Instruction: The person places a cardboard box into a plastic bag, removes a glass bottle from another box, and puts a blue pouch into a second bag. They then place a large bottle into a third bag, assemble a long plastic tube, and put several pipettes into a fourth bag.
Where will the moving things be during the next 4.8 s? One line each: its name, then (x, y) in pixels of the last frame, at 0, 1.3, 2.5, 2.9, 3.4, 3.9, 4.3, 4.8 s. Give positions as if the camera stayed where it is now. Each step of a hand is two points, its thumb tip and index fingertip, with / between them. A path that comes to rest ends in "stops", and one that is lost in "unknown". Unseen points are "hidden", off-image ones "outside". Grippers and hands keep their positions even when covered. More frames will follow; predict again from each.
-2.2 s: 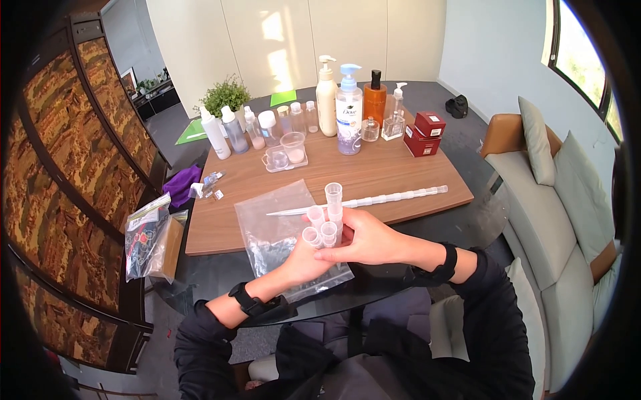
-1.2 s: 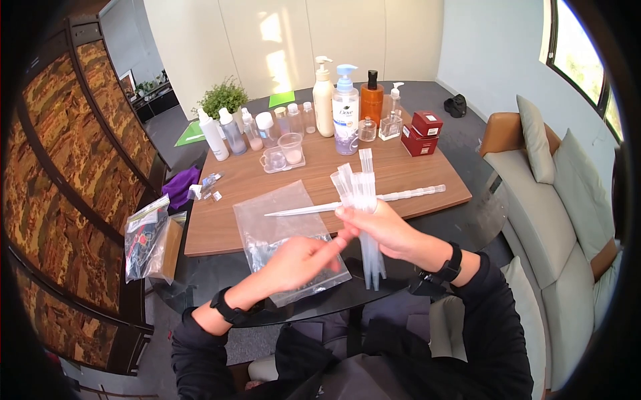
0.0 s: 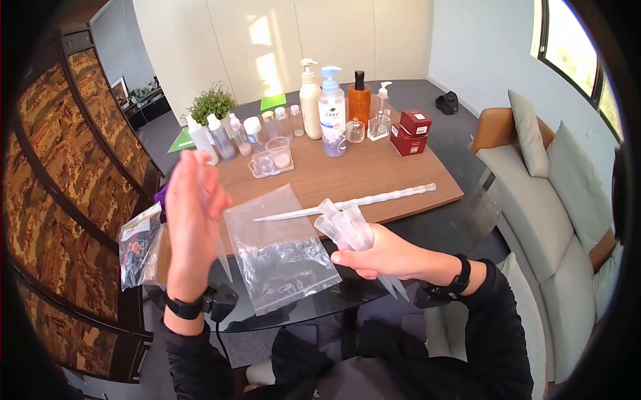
bunch of clear plastic pipettes: (359, 243) (353, 248) (333, 282) (328, 291) (286, 254) (187, 166) (221, 186) (233, 182)
clear plastic pipette: (215, 235) (300, 257) (310, 288) (320, 314) (335, 325) (373, 283) (393, 270) (389, 268)
left hand: (185, 151)/(211, 158) (305, 216)/(316, 213) (326, 266)/(338, 255) (327, 284)/(329, 277) (274, 225)/(280, 222) (183, 139)/(180, 139) (232, 155)/(230, 159) (241, 166)/(230, 164)
right hand: (333, 260)/(336, 257) (329, 234)/(321, 230) (317, 290)/(310, 289) (318, 312)/(313, 303) (320, 324)/(311, 316) (351, 277)/(351, 274) (384, 256)/(385, 256) (381, 258)/(380, 255)

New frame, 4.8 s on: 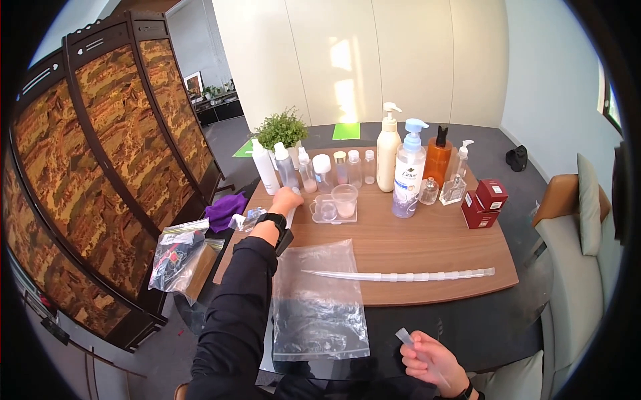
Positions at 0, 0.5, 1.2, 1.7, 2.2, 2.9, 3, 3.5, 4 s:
bunch of clear plastic pipettes: (289, 216) (292, 222) (289, 241) stops
long tube of nested plastic pipettes: (401, 277) (401, 277) (401, 277) (420, 273) (384, 251) (259, 279) (247, 287) (262, 292) (294, 302)
clear plastic pipette: (422, 356) (422, 359) (422, 359) (416, 361) (405, 364) (399, 373) (397, 373) (396, 370) (395, 378)
left hand: (302, 202)/(291, 196) (310, 209)/(288, 196) (355, 276)/(362, 260) (365, 293)/(368, 287) (356, 312)/(371, 300) (296, 315)/(299, 291) (285, 320)/(287, 294) (321, 340)/(315, 317) (302, 320)/(316, 285)
right hand: (418, 344)/(418, 342) (418, 344)/(418, 343) (416, 345)/(417, 344) (416, 345)/(405, 334) (408, 352)/(394, 335) (385, 373)/(376, 354) (384, 372)/(376, 353) (378, 373)/(369, 354) (378, 371)/(365, 352)

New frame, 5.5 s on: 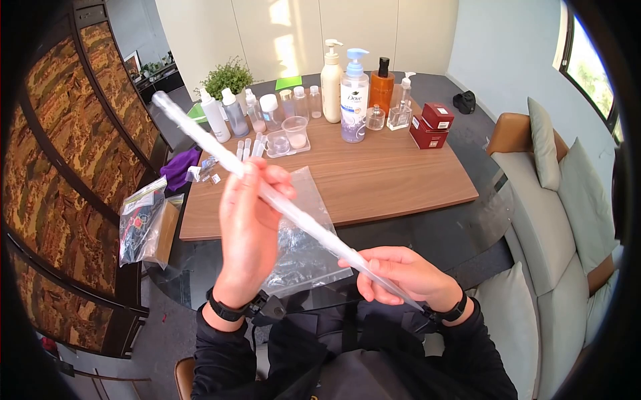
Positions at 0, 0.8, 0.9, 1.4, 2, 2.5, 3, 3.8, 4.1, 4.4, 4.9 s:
long tube of nested plastic pipettes: (283, 206) (286, 199) (286, 198) (282, 191) (289, 194) (301, 196) (318, 187) (301, 246) (292, 246) (259, 234) (256, 239)
clear plastic pipette: (384, 283) (386, 280) (385, 280) (380, 281) (382, 279) (387, 274) (408, 240) (400, 266) (397, 266) (424, 241) (453, 213)
left hand: (244, 169)/(262, 163) (268, 176)/(288, 170) (265, 175)/(286, 168) (284, 182)/(305, 176) (305, 196)/(318, 186) (321, 200)/(333, 193) (345, 233)/(344, 218) (348, 258)/(368, 243) (347, 258)/(359, 241) (316, 242)/(318, 217) (310, 245)/(312, 223)
right hand: (369, 259)/(339, 262) (366, 258)/(337, 261) (366, 261)/(338, 262) (358, 255)/(336, 266) (362, 249)/(338, 265) (363, 245)/(341, 255) (379, 243)/(370, 229) (372, 273)/(366, 260) (371, 270)/(365, 256) (401, 244)/(392, 228) (454, 146)/(425, 156)

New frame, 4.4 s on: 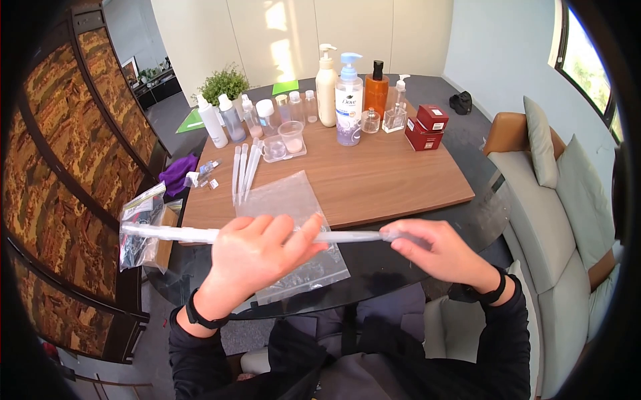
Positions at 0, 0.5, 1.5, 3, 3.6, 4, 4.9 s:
long tube of nested plastic pipettes: (255, 237) (253, 242) (241, 249) (166, 267) (244, 240) (307, 253) (323, 252)
clear plastic pipette: (419, 242) (447, 214) (386, 156) (240, 182) (226, 177) stops
left hand: (312, 244)/(313, 219) (305, 248)/(307, 226) (300, 258)/(298, 239) (219, 271)/(209, 254) (255, 243)/(267, 225) (298, 267)/(292, 245) (315, 261)/(288, 255)
right hand: (395, 245)/(386, 229) (446, 147)/(418, 158) (403, 105)/(380, 123) (235, 168)/(239, 170) (328, 244)/(311, 226) (384, 254)/(373, 242) (349, 263)/(342, 242)

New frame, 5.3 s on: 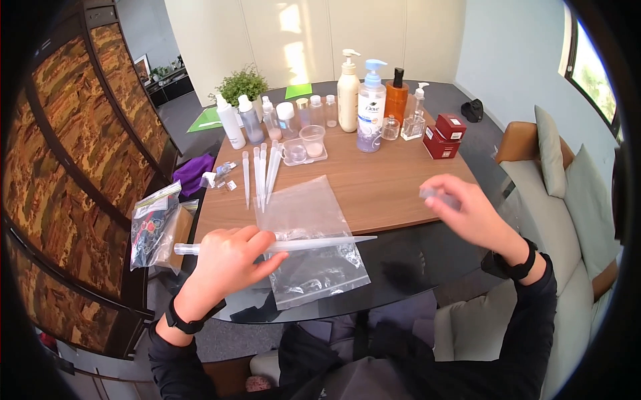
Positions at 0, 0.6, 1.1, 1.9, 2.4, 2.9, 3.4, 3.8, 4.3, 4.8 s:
long tube of nested plastic pipettes: (273, 246) (218, 261) (185, 266) (268, 241) (263, 240) (225, 229) (225, 199) (238, 184) hidden hidden
clear plastic pipette: (444, 199) (292, 205) (266, 178) (249, 177) (249, 177) (249, 177) (249, 177) (249, 177) hidden hidden
clear plastic pipette: hidden hidden hidden hidden (348, 237) (355, 198) (283, 172) (270, 181) hidden hidden
left hand: (278, 256)/(267, 246) (216, 269)/(219, 252) (185, 272)/(188, 255) (259, 253)/(253, 233) (266, 249)/(262, 227) (215, 231)/(221, 223) (209, 195)/(216, 189) (230, 181)/(239, 174) (246, 173)/(238, 159) (264, 178)/(245, 156)
right hand: (428, 204)/(423, 193) (267, 179)/(269, 170) (254, 144)/(267, 134) (304, 245)/(293, 235) (350, 246)/(336, 235) (344, 195)/(340, 198) (272, 170)/(278, 174) (259, 177)/(265, 176) (257, 174)/(266, 167) (256, 164)/(254, 166)

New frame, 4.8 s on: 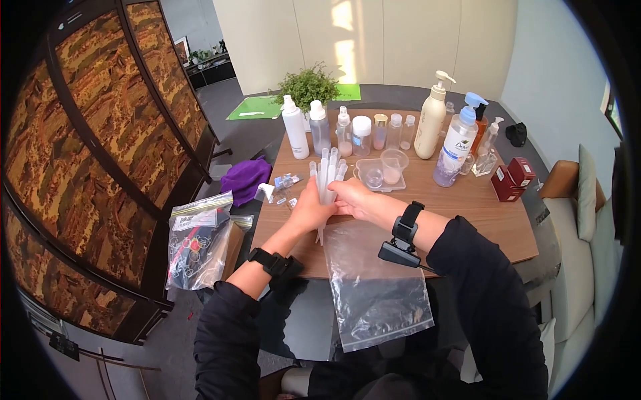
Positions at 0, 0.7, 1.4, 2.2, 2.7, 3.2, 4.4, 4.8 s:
bunch of clear plastic pipettes: (327, 190) (327, 175) (437, 155) (489, 171) (470, 177) (465, 175) (456, 183) (458, 189)
left hand: (337, 205)/(315, 173) (319, 214)/(310, 170) (396, 215)/(426, 176) (480, 199)/(472, 175) (485, 201)/(470, 161) (484, 200)/(464, 161) (484, 200)/(459, 148) (485, 199)/(468, 145)
right hand: (329, 187)/(324, 186) (314, 166)/(309, 181) (418, 155)/(404, 158) (468, 184)/(470, 169) (449, 194)/(452, 172) (446, 199)/(451, 171) (428, 219)/(429, 187) (430, 220)/(432, 185)

